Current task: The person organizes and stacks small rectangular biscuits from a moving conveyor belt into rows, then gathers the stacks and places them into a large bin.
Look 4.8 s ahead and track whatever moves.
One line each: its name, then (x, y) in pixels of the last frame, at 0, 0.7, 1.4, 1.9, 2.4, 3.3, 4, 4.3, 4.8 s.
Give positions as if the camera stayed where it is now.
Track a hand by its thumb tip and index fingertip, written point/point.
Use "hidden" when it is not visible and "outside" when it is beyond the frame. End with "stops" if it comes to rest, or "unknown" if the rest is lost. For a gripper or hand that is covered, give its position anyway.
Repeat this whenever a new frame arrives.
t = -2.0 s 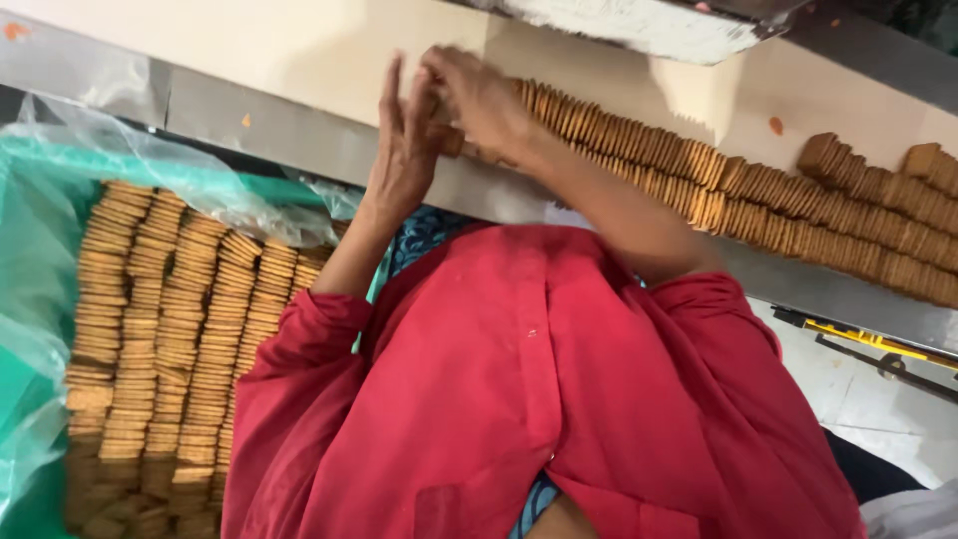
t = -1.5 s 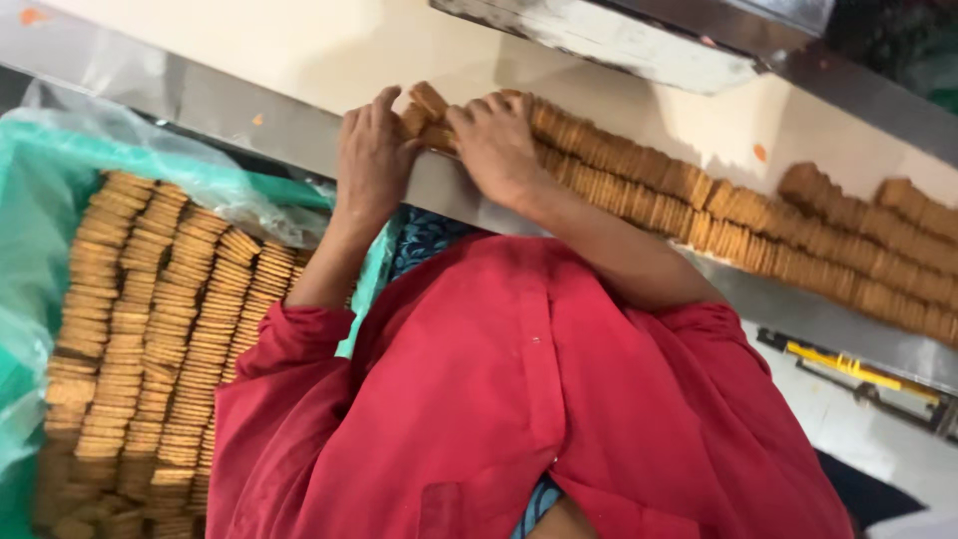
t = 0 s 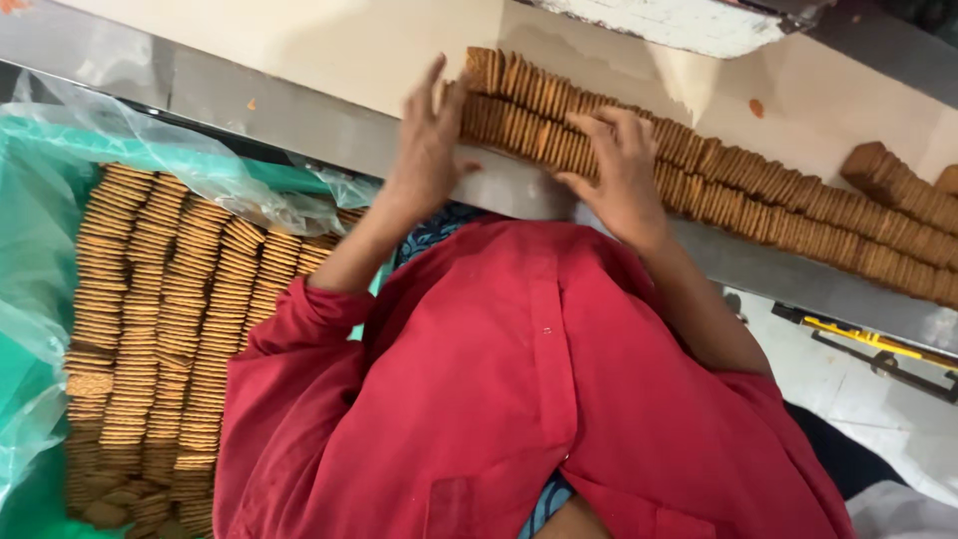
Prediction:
stack of brown biscuits: (491, 123) (479, 129) outside outside outside hidden hidden hidden hidden
stack of brown biscuits: (576, 153) (574, 162) outside outside outside hidden hidden hidden hidden
stack of brown biscuits: hidden hidden hidden hidden hidden (624, 49) (496, 81) (497, 65) (491, 77)
left hand: (478, 167)/(471, 87) (459, 162)/(476, 91) outside outside outside (433, 50)/(444, 24) (387, 112)/(388, 45) (383, 91)/(376, 3) (395, 104)/(393, 35)
right hand: (552, 184)/(565, 119) (552, 195)/(568, 132) outside outside outside (861, 250)/(903, 193) (837, 288)/(883, 255) (789, 277)/(842, 245) (784, 285)/(821, 245)

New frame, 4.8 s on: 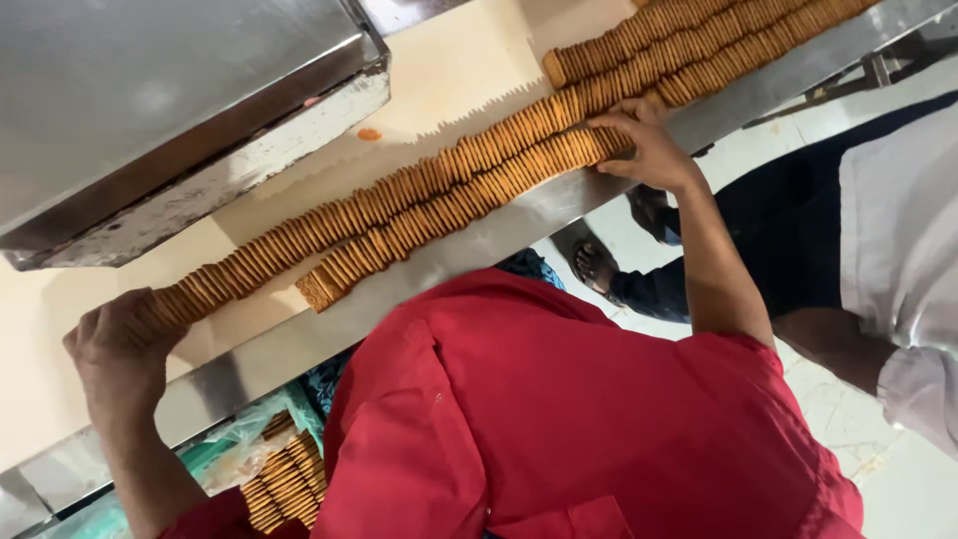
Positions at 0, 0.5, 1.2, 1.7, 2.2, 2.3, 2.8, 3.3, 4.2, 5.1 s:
stack of brown biscuits: (157, 311) outside outside outside outside outside hidden hidden hidden hidden
stack of brown biscuits: (617, 138) (603, 140) outside outside hidden hidden hidden hidden hidden hidden
stack of brown biscuits: hidden hidden hidden hidden (98, 376) (98, 376) (145, 324) (109, 343) outside outside
stack of brown biscuits: hidden hidden hidden hidden (482, 221) (482, 221) (482, 221) (463, 223) (459, 183) outside
left hand: (190, 328)/(138, 290) (174, 339)/(105, 308) (108, 80)/outside outside outside (54, 362)/outside (203, 338)/(147, 291) (211, 320)/(169, 283) (130, 310)/(53, 283) outside
right hand: (599, 174)/(592, 127) (580, 165)/(578, 114) (134, 50)/outside outside (500, 160)/(491, 137) (547, 173)/(556, 143) (535, 210)/(539, 180) (463, 249)/(453, 208) (456, 211)/(435, 158) outside

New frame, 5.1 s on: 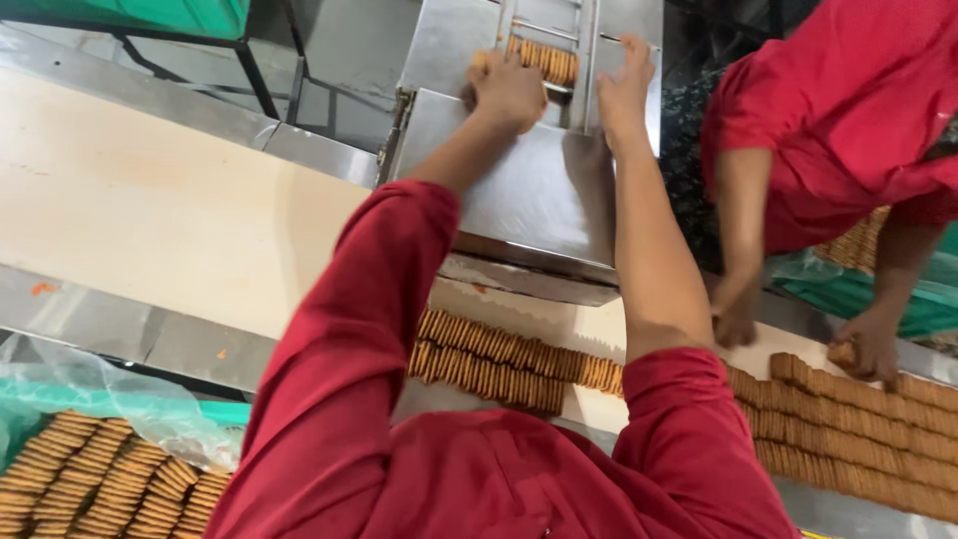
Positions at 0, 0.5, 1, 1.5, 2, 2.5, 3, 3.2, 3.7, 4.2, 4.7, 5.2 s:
stack of brown biscuits: hidden (433, 349) (408, 350) (399, 353) (432, 287) (517, 184) (520, 160) (521, 116) (573, 60) hidden hidden hidden
stack of brown biscuits: hidden (546, 398) (535, 392) (511, 384) (590, 335) (600, 217) (612, 114) (580, 91) hidden hidden hidden hidden
stack of brown biscuits: hidden hidden hidden hidden hidden (363, 305) hidden hidden hidden (334, 309) (341, 309) (450, 218)
stack of brown biscuits: hidden hidden hidden hidden hidden hidden hidden hidden hidden (597, 385) (578, 372) (642, 261)
left hand: (540, 108)/(536, 78) (436, 236)/(415, 220) (415, 377)/(393, 319) (420, 378)/(423, 334) (449, 318)/(463, 280) (551, 231)/(564, 177) (549, 208)/(561, 147) (553, 154)/(557, 101) (515, 97)/(498, 29) (316, 298)/(299, 260) (341, 328)/(354, 276) (464, 241)/(474, 189)
right hand: (593, 82)/(612, 36) (630, 374)/(625, 357) (509, 415)/(531, 379) (493, 399)/(506, 361) (550, 355)/(579, 312) (569, 242)/(585, 190) (580, 143)/(592, 96) (594, 98)/(622, 34) (589, 323)/(583, 297) (605, 413)/(611, 363) (554, 394)/(567, 353) (606, 296)/(630, 241)

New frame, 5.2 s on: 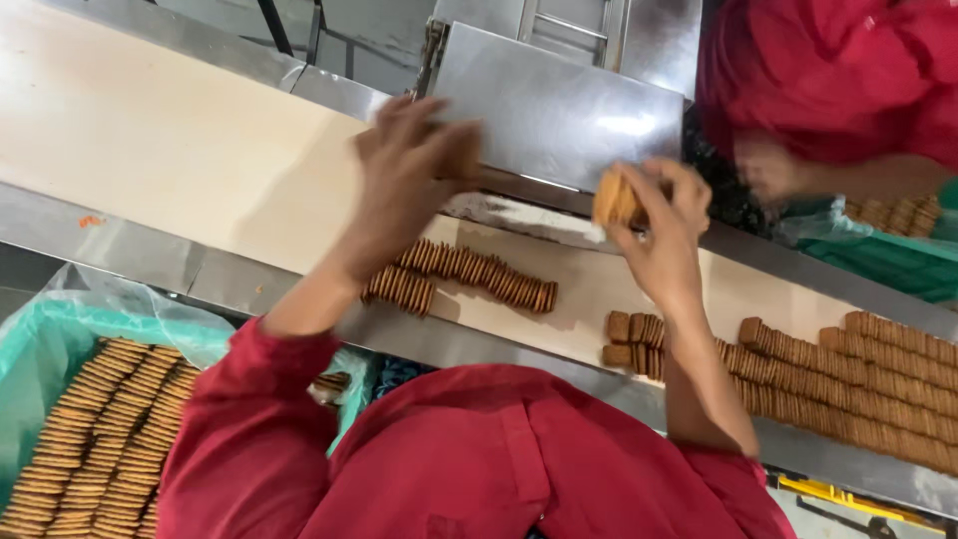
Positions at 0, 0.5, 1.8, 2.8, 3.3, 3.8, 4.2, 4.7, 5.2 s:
stack of brown biscuits: (442, 150) (497, 24) hidden hidden hidden hidden hidden hidden hidden
stack of brown biscuits: (629, 199) (575, 6) hidden hidden hidden hidden hidden hidden hidden
stack of brown biscuits: (434, 258) (434, 258) (354, 217) (501, 76) outside hidden hidden hidden hidden
stack of brown biscuits: (521, 289) (521, 289) (465, 247) (573, 22) outside hidden hidden hidden hidden
stack of brown biscuits: hidden hidden hidden (400, 239) (400, 239) (400, 239) (448, 245) (460, 261) (573, 102)
stack of brown biscuits: hidden hidden hidden (286, 243) (286, 243) (286, 243) (286, 243) (296, 242) (361, 234)
left hand: (459, 189)/(466, 136) (529, 81)/(533, 20) (380, 253)/(381, 207) (531, 112)/(539, 55) (555, 1)/outside (334, 195)/(320, 163) (415, 247)/(424, 229) (305, 238)/(261, 196) (394, 248)/(375, 213)
right hand: (596, 236)/(615, 179) (555, 39)/outside (448, 271)/(460, 228) (545, 46)/(554, 5) (561, 30)/outside (447, 282)/(451, 235) (439, 271)/(451, 218) (445, 281)/(438, 247) (561, 125)/(560, 84)

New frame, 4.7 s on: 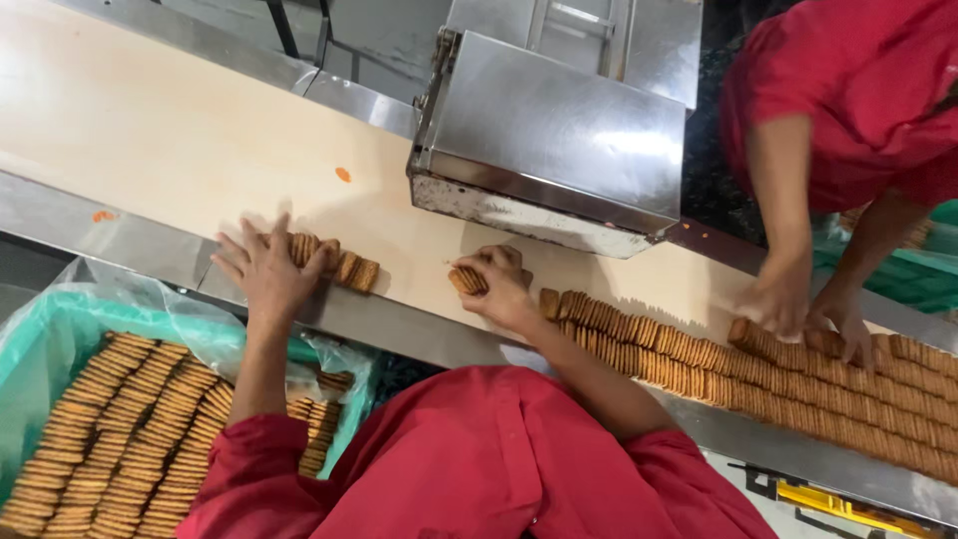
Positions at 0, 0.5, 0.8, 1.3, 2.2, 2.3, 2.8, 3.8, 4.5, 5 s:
stack of brown biscuits: (476, 279) (600, 129) (554, 21) hidden hidden hidden hidden hidden hidden hidden
stack of brown biscuits: (317, 256) (382, 252) (374, 241) (354, 194) (387, 186) (456, 145) (589, 139) (569, 28) hidden hidden
left hand: (325, 248)/(284, 207) (412, 263)/(395, 227) (405, 275)/(392, 228) (374, 213)/(370, 182) (411, 207)/(373, 150) (475, 162)/(442, 99) (577, 171)/(588, 82) (508, 100)/(532, 54) (450, 298)/(448, 270) (489, 316)/(492, 272)
right hand: (460, 298)/(455, 264) (585, 151)/(587, 110) (550, 28)/outside (486, 212)/(478, 194) (525, 198)/(504, 192) (592, 146)/(578, 126) (595, 107)/(594, 83) (561, 42)/outside (595, 341)/(596, 311) (594, 364)/(599, 322)

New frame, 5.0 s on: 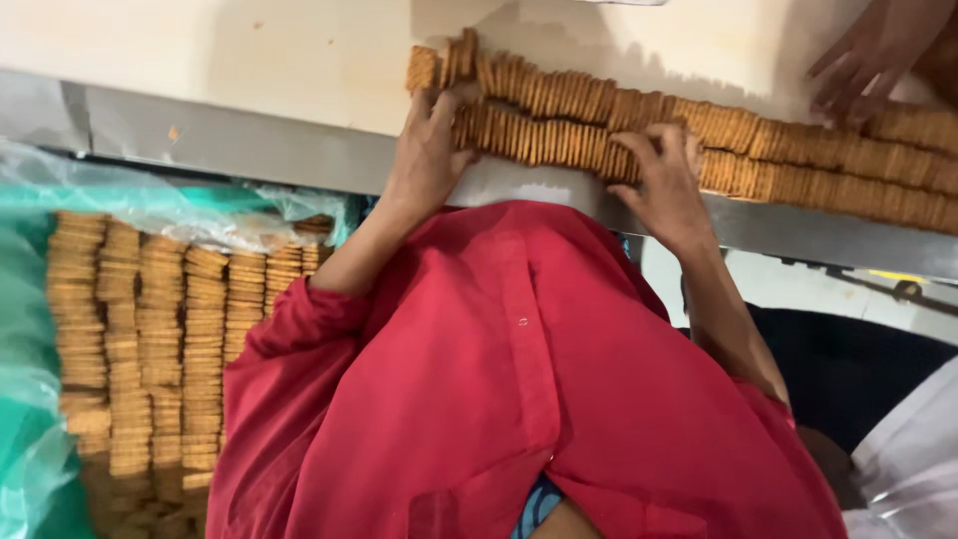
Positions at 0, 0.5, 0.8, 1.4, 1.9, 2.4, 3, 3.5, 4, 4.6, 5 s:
stack of brown biscuits: (479, 127) (453, 140) (437, 144) outside outside outside hidden hidden hidden hidden hidden
stack of brown biscuits: (621, 156) (590, 160) (555, 153) outside outside outside hidden hidden hidden hidden hidden
stack of brown biscuits: (479, 72) (479, 72) (479, 72) (479, 72) (479, 72) (479, 72) (479, 72) (343, 69) (309, 88) (260, 85) outside
stack of brown biscuits: hidden hidden hidden hidden hidden hidden (463, 116) (463, 116) (431, 76) (424, 77) outside
left hand: (473, 156)/(465, 95) (451, 167)/(454, 99) (465, 179)/(467, 117) outside outside outside (367, 53)/(392, 12) (346, 93)/(337, 31) (356, 118)/(323, 38) (339, 108)/(322, 41) outside
right hand: (610, 192)/(616, 138) (563, 201)/(570, 135) (513, 179)/(523, 127) outside outside outside outside (490, 92)/(472, 54) (460, 117)/(444, 37) (432, 127)/(410, 54) outside

